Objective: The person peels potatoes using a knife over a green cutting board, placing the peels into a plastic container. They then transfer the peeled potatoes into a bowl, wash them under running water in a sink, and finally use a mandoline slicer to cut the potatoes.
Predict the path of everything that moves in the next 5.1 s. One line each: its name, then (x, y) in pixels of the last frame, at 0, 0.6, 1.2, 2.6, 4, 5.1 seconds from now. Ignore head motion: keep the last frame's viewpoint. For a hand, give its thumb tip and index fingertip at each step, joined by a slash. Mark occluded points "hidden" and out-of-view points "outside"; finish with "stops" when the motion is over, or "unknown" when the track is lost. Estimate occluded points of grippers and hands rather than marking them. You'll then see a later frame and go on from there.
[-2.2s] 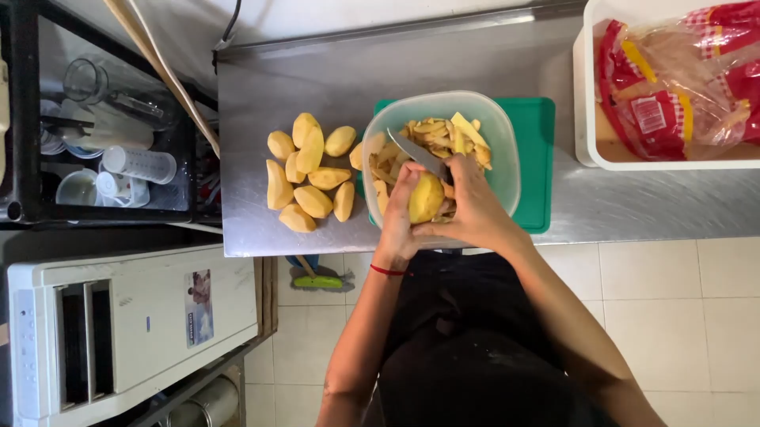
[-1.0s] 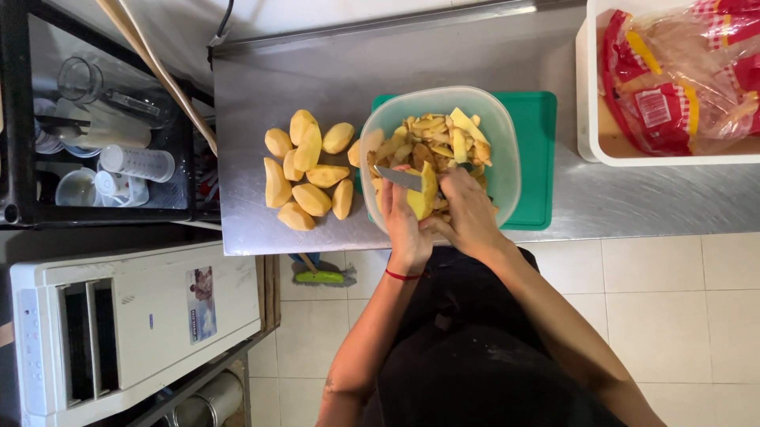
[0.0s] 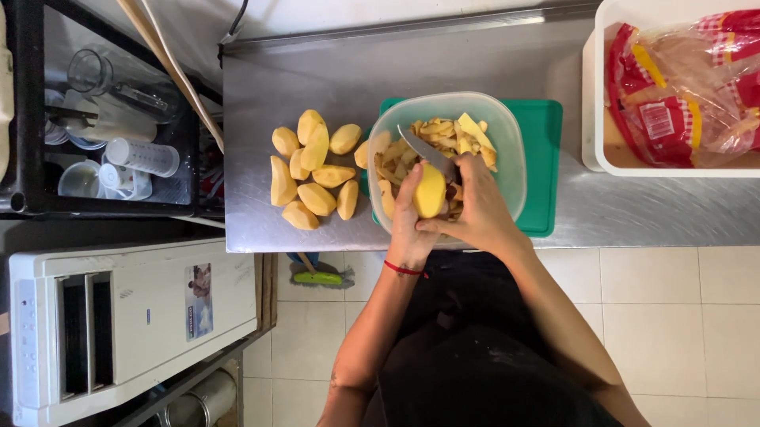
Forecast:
kitchen knife with black handle: (433, 155) (449, 165) (467, 165) (493, 149) (454, 157) (432, 175)
oval yellow potato: (429, 191) (384, 193) (343, 148) stops
left hand: (418, 149)/(436, 154) (361, 163)/(372, 162) (363, 147)/(344, 124) (440, 160)/(440, 150) (449, 193)/(445, 171) (428, 174)/(438, 161)
right hand: (419, 228)/(450, 171) (465, 158)/(470, 172) (503, 201)/(489, 152) (504, 192)/(507, 163) (457, 182)/(464, 164) (424, 233)/(449, 176)

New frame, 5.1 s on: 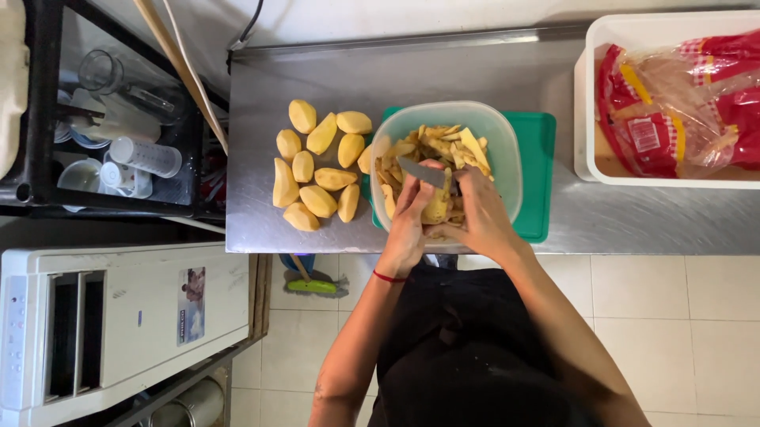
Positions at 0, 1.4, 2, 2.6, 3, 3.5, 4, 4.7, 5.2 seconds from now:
kitchen knife with black handle: (432, 177) (446, 165) (424, 186) (432, 180) (435, 171) (428, 179) (457, 164) (440, 187) (459, 154)
elongated potato: (436, 199) (439, 186) (415, 211) (423, 208) (427, 203) (430, 211) (442, 187) (436, 212) (431, 216)
left hand: (429, 174)/(438, 163) (419, 180)/(421, 180) (429, 225)/(415, 187) (431, 224)/(422, 183) (445, 211)/(421, 183) (419, 185)/(410, 177) (434, 185)/(428, 170) (468, 226)/(439, 179) (426, 205)/(440, 180)
right hand: (423, 233)/(449, 178) (452, 183)/(467, 179) (437, 199)/(425, 181) (436, 213)/(439, 180) (441, 187)/(429, 184) (415, 244)/(440, 185) (467, 182)/(474, 175) (450, 192)/(450, 193) (457, 186)/(468, 173)

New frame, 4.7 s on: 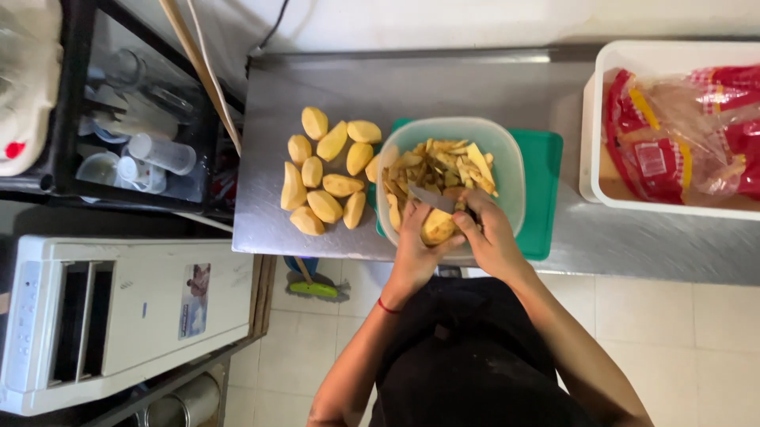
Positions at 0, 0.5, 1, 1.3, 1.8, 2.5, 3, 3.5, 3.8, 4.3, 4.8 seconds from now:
kitchen knife with black handle: (443, 203) (463, 172) (439, 185) (438, 194) (434, 210) (438, 238) (442, 194) (441, 200) (433, 227) (450, 201) (443, 212)
elongated potato: (438, 227) (433, 231) (424, 231) (434, 233) (439, 229) (427, 218) (438, 233) (442, 233) (435, 223) (449, 227) (427, 212)
left hand: (468, 242)/(443, 195) (429, 220)/(444, 197) (420, 211)/(436, 200) (436, 213)/(437, 203) (428, 204)/(433, 191) (407, 203)/(428, 194) (432, 207)/(441, 200) (435, 206)/(439, 207) (418, 203)/(430, 197) (441, 214)/(450, 201) (425, 209)/(411, 195)
right hand: (452, 209)/(452, 209) (460, 202)/(472, 191) (436, 260)/(456, 189) (425, 276)/(453, 200) (429, 267)/(451, 206) (439, 251)/(463, 242) (424, 271)/(456, 198) (425, 261)/(452, 211) (428, 258)/(450, 228) (443, 249)/(468, 207) (453, 227)/(468, 233)

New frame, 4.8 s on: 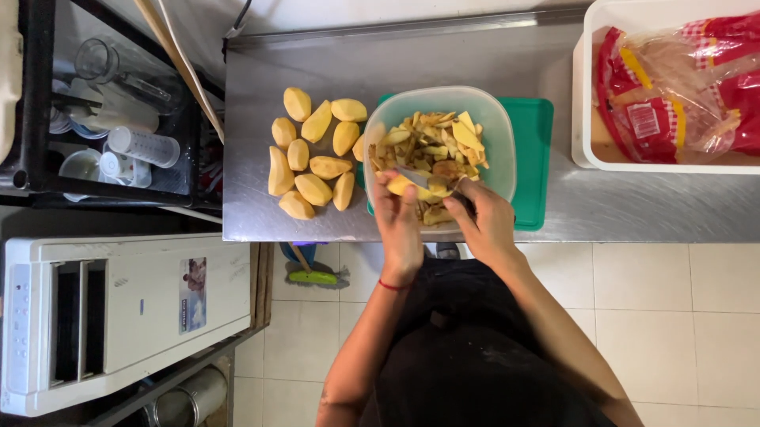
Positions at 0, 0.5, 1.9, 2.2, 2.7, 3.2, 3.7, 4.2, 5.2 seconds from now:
kitchen knife with black handle: (432, 186) (432, 162) (445, 154) (419, 179) (414, 183) (414, 208) (426, 203) (428, 174) (432, 166)
elongated potato: (416, 187) (419, 185) (407, 209) (414, 210) (415, 210) (423, 219) (417, 214) (431, 210) (432, 200)
left hand: (413, 184)/(399, 170) (421, 188)/(410, 161) (399, 189)/(415, 185) (411, 193)/(417, 186) (406, 189)/(412, 167) (400, 202)/(406, 193) (389, 195)/(409, 180) (426, 189)/(434, 185) (418, 172)/(437, 177)
right hand: (443, 201)/(459, 206) (430, 207)/(450, 176) (464, 149)/(469, 161) (409, 231)/(435, 180) (416, 229)/(433, 195) (430, 214)/(445, 215) (439, 216)/(442, 217) (426, 241)/(444, 178) (420, 240)/(449, 179)

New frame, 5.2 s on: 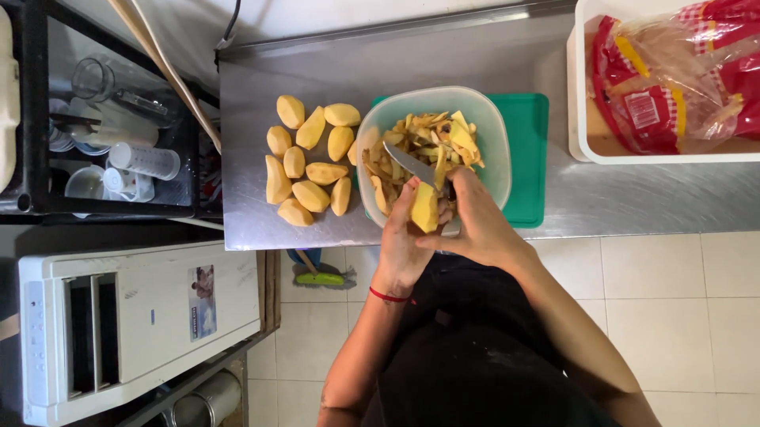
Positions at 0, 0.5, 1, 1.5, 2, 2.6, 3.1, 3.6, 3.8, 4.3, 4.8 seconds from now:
kitchen knife with black handle: (423, 171) (418, 170) (400, 199) (413, 174) (459, 174) (478, 168) (484, 165) (455, 156) (456, 159) (512, 144) (507, 144)
elongated potato: (424, 206) (422, 212) (410, 207) (396, 202) (313, 158) (320, 142) stops
left hand: (408, 179)/(428, 182) (421, 180)/(433, 187) (400, 183)/(411, 168) (378, 184)/(394, 177) (324, 168)/(302, 148) (446, 175)/(438, 162) (442, 188)/(430, 166) (437, 185)/(432, 166) (440, 182)/(442, 169) (427, 189)/(427, 146) (428, 172)/(406, 120)
right hand: (415, 246)/(441, 183) (410, 245)/(438, 175) (405, 241)/(426, 204) (419, 219)/(431, 175) (486, 202)/(480, 182) (498, 202)/(495, 161) (496, 204)/(497, 162) (479, 186)/(470, 154) (475, 186)/(471, 150) (501, 179)/(509, 154) (504, 181)/(507, 159)

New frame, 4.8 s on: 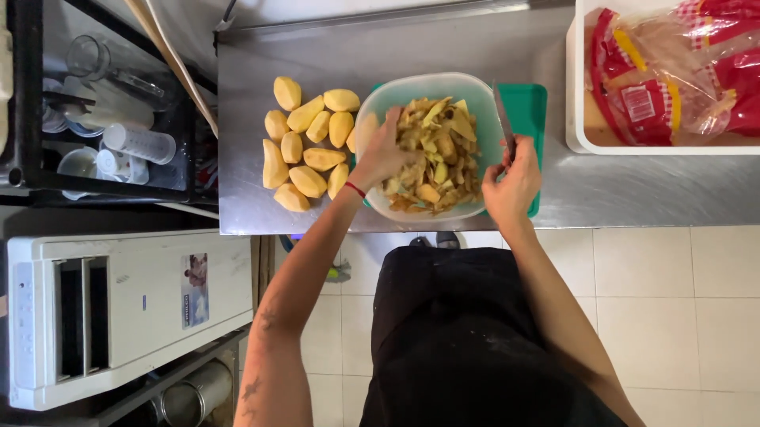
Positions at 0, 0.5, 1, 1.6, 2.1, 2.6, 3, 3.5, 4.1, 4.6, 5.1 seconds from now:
kitchen knife with black handle: (506, 130) (510, 131) (509, 133) (496, 135) (423, 145) (418, 151) (417, 157) (415, 165) (425, 161) (421, 162) (429, 149)
large brown potato: hidden hidden hidden (419, 158) (418, 176) (418, 176) (421, 176) (417, 173) (424, 193) (415, 189) (428, 181)
left hand: (426, 158)/(406, 106) (426, 195)/(429, 188) (418, 192)/(394, 151) (420, 156)/(412, 137) (412, 155)/(415, 135) (418, 150)/(412, 127) (398, 148)/(399, 139) (396, 157)/(406, 149) (420, 189)/(419, 166) (414, 182)/(416, 167) (414, 170)/(414, 168)
right hand: (501, 168)/(505, 146) (501, 170)/(507, 146) (502, 171)/(506, 148) (462, 178)/(503, 135) (407, 212)/(434, 148) (406, 205)/(430, 157) (409, 195)/(435, 164) (414, 198)/(434, 164) (429, 170)/(449, 172) (403, 218)/(428, 166) (405, 217)/(439, 156)

